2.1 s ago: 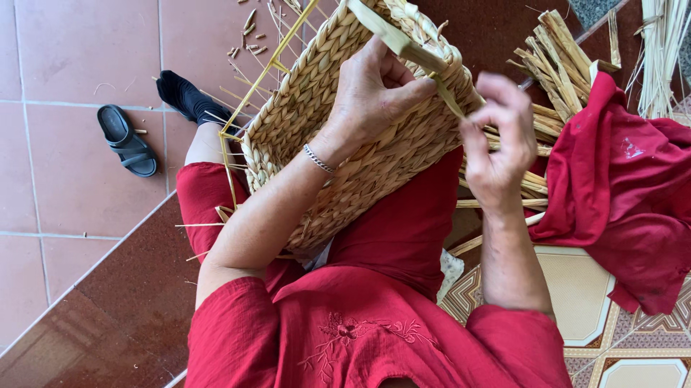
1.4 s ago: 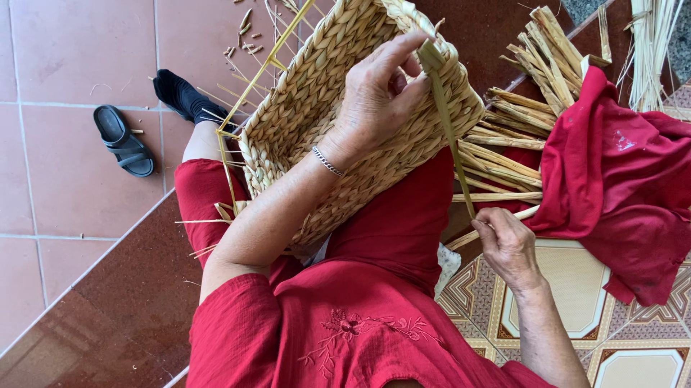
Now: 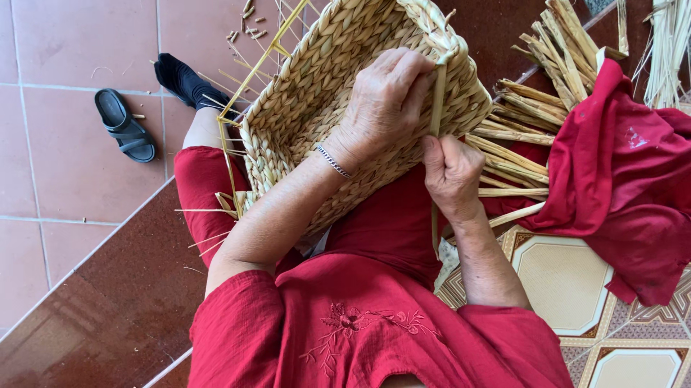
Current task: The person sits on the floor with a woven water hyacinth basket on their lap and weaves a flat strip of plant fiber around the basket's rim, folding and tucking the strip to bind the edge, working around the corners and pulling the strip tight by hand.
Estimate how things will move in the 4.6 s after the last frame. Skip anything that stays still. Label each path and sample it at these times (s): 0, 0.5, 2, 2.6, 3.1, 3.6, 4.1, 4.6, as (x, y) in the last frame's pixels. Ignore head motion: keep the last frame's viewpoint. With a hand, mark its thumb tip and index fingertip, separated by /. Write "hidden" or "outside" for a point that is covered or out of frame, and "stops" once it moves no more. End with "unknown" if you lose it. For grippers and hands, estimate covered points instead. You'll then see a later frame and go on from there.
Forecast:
flat plant fiber strip: (436, 131) (418, 148) (352, 28) (331, 55) (329, 45) (331, 43) (372, 37) (450, 112)
left hand: (428, 76)/(424, 69) (417, 98)/(435, 49) outside (414, 53)/(414, 50) (426, 52)/(420, 41) (428, 49)/(431, 34) (422, 85)/(417, 46) (419, 74)/(411, 76)
right hand: (426, 136)/(437, 158) (403, 158)/(421, 175) (433, 81)/(466, 34) (436, 78)/(468, 38) (430, 82)/(474, 54) (432, 78)/(448, 72) (475, 98)/(486, 104) (501, 197)/(507, 204)

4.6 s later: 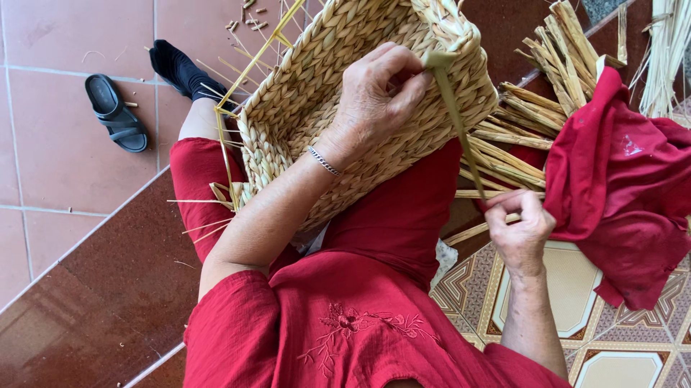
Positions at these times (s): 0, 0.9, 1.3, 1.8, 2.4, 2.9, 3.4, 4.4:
flat plant fiber strip: (453, 113) (442, 125) (420, 137) (340, 129) (357, 21) hidden hidden (339, 32)
left hand: (425, 74)/(417, 76) (423, 74)/(415, 70) (424, 78)/(418, 68) (416, 61)/(418, 61) outside unknown
right hand: (498, 199)/(504, 206) (436, 124)/(442, 136) (409, 137)/(422, 156) (439, 86)/(455, 57) (427, 83)/(472, 28) (432, 80)/(473, 31) (426, 77)/(471, 34) (426, 88)/(479, 35)

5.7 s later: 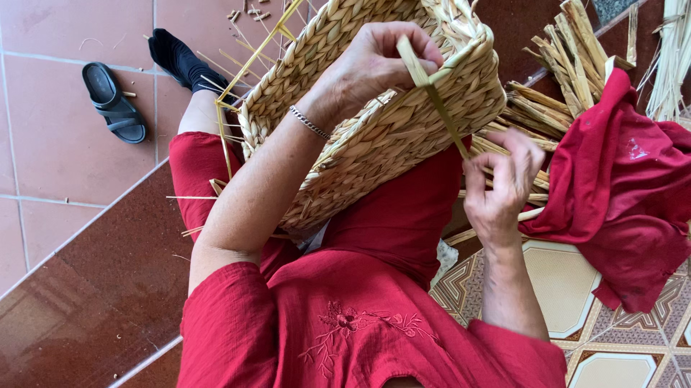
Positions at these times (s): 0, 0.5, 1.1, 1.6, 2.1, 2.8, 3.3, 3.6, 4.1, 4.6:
flat plant fiber strip: (432, 92) (437, 139) (436, 143) (435, 156) (382, 63) (375, 46) (371, 33) (368, 25) (362, 27) (375, 32)
left hand: (433, 69)/(437, 64) (429, 85)/(433, 60) (415, 100)/(425, 59) (418, 98)/(430, 64) (419, 76)/(415, 73) unknown
right hand: (467, 160)/(477, 163) (449, 195)/(457, 188) (433, 147)/(442, 161) (430, 164)/(434, 180) (436, 77)/(434, 54) (416, 93)/(478, 32) (430, 91)/(480, 33) (428, 94)/(477, 37) (422, 95)/(474, 39) (415, 95)/(441, 89)

